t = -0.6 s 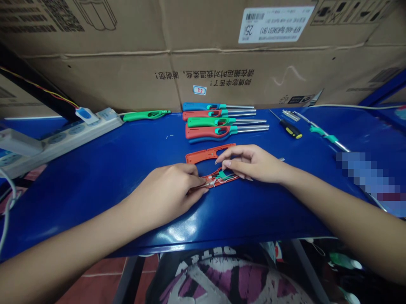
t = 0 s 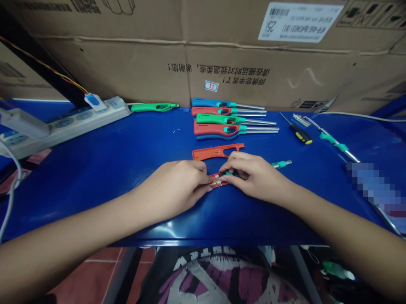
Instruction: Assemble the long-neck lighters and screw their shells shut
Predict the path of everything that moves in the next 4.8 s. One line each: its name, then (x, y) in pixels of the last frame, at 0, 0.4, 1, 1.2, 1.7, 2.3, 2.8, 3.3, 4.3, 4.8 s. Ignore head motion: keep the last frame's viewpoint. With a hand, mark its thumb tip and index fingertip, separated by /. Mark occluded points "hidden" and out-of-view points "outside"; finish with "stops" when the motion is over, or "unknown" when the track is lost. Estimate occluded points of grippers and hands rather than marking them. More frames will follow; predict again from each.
left hand: (214, 186)/(212, 187) (214, 185)/(212, 188) (215, 184)/(212, 185) (214, 184)/(212, 186) (214, 183)/(213, 186) (206, 185)/(208, 188) (204, 186)/(208, 191) (210, 190)/(205, 195) (209, 190)/(211, 185) (212, 183)/(216, 184)
right hand: (222, 177)/(220, 175) (222, 176)/(219, 175) (223, 176)/(221, 175) (224, 176)/(221, 175) (224, 177)/(221, 175) (224, 178)/(222, 175) (225, 174)/(223, 175) (228, 177)/(224, 176) (229, 175)/(233, 176) (231, 172)/(235, 173)

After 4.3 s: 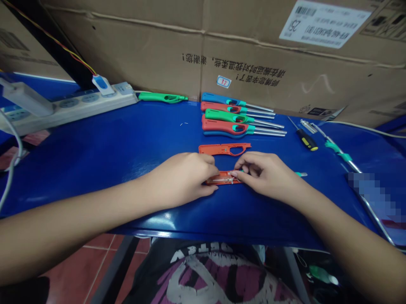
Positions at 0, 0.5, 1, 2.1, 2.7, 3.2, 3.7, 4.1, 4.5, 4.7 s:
open red lighter body with green trigger and metal neck: (229, 177) (232, 175) (231, 175) (235, 174) (238, 175) (236, 174) (240, 175) (238, 175) stops
left hand: (213, 185)/(215, 182) (218, 179)/(220, 181) (221, 177)/(229, 175) (225, 176)/(226, 171) (224, 173)/(227, 172) (222, 167)/(225, 167) (225, 171)/(237, 167) (223, 172)/(236, 167) (228, 183)/(244, 170) (226, 181)/(241, 172)
right hand: (234, 173)/(238, 174) (237, 170)/(240, 172) (233, 182)/(228, 175) (238, 182)/(235, 176) (244, 184)/(234, 176) (243, 179)/(232, 176) (255, 174)/(245, 173) (259, 180)/(255, 182) (251, 177)/(248, 180) (249, 177)/(246, 181)

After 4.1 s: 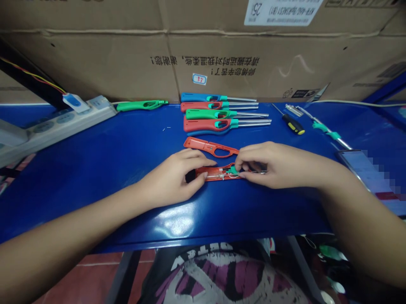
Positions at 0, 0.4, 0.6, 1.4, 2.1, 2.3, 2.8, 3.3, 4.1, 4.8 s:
open red lighter body with green trigger and metal neck: (225, 173) (222, 174) (221, 175) (222, 172) (223, 172) (222, 172) (219, 173) (219, 173) (220, 174) (217, 180)
red lighter shell cover half: (211, 148) (211, 148) (211, 148) (211, 148) (211, 148) (211, 148) (211, 148) (212, 148) (217, 154) (218, 173)
left hand: (208, 174)/(221, 166) (215, 184)/(229, 168) (213, 182)/(227, 170) (213, 182)/(226, 179) (213, 183)/(225, 179) (213, 183)/(222, 176) (202, 180)/(203, 181) (201, 181)/(205, 183) (200, 166)/(207, 153) (204, 184)/(207, 175)
right hand: (247, 174)/(243, 177) (238, 174)/(235, 176) (235, 174)/(233, 178) (241, 171)/(238, 175) (240, 171)/(238, 177) (239, 172)/(238, 177) (240, 172)/(239, 177) (236, 157)/(228, 155) (234, 164)/(226, 148) (230, 181)/(223, 168)

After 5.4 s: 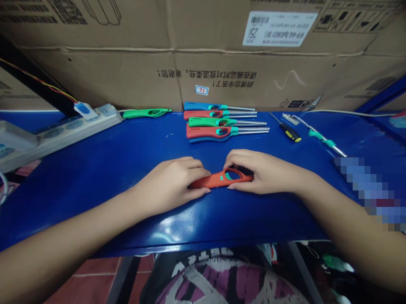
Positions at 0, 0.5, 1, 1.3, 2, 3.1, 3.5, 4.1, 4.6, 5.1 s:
open red lighter body with green trigger and metal neck: (219, 185) (220, 185) (219, 185) (219, 184) (219, 166) (217, 174) (216, 175) (217, 171) stops
red lighter shell cover half: (219, 178) (220, 178) (219, 178) (219, 178) (218, 163) (215, 170) (214, 170) (225, 153) (232, 150) (232, 150)
left hand: (205, 188)/(207, 181) (205, 188)/(208, 182) (206, 189)/(206, 183) (206, 187)/(204, 182) (205, 171)/(201, 172) (209, 179)/(209, 170) (211, 178)/(209, 169) (210, 178)/(209, 156) (210, 177)/(213, 166) (212, 177)/(215, 168)
right hand: (231, 187)/(227, 175) (231, 187)/(227, 175) (232, 187)/(226, 175) (230, 185)/(222, 172) (231, 169)/(232, 165) (230, 178)/(229, 176) (229, 175)/(229, 176) (250, 143)/(247, 146) (241, 166)/(242, 166) (235, 172)/(237, 173)

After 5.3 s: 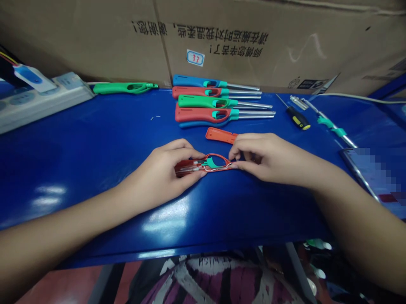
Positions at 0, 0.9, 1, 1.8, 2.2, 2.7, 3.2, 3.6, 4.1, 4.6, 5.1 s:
red lighter shell cover half: (231, 138) (231, 138) (231, 138) (231, 138) (233, 139) (232, 129) (217, 147) (205, 146) (201, 148) stops
left hand: (205, 170)/(209, 160) (210, 174)/(214, 163) (210, 174)/(215, 162) (209, 175)/(215, 162) (212, 177)/(215, 160) (197, 152)/(204, 133) (195, 162)/(198, 143) (186, 158)/(186, 148) (200, 167)/(208, 157) (208, 177)/(219, 175) (209, 180)/(217, 177)
right hand: (232, 166)/(233, 165) (227, 168)/(241, 170) (228, 169)/(241, 172) (231, 170)/(236, 175) (239, 148)/(232, 142) (242, 135)/(239, 139) (225, 159)/(221, 138) (232, 160)/(221, 136) (232, 172)/(228, 177) (232, 170)/(227, 174) (230, 174)/(227, 178)

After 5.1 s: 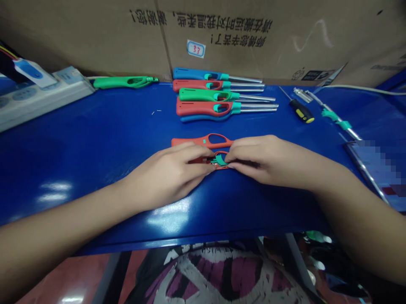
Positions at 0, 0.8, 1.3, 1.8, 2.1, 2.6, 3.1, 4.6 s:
left hand: (210, 173)/(219, 170) (211, 175)/(218, 169) (211, 175)/(223, 168) (211, 175)/(221, 168) (210, 176)/(222, 168) (211, 176)/(222, 169) (213, 176)/(223, 168) (211, 174)/(228, 169)

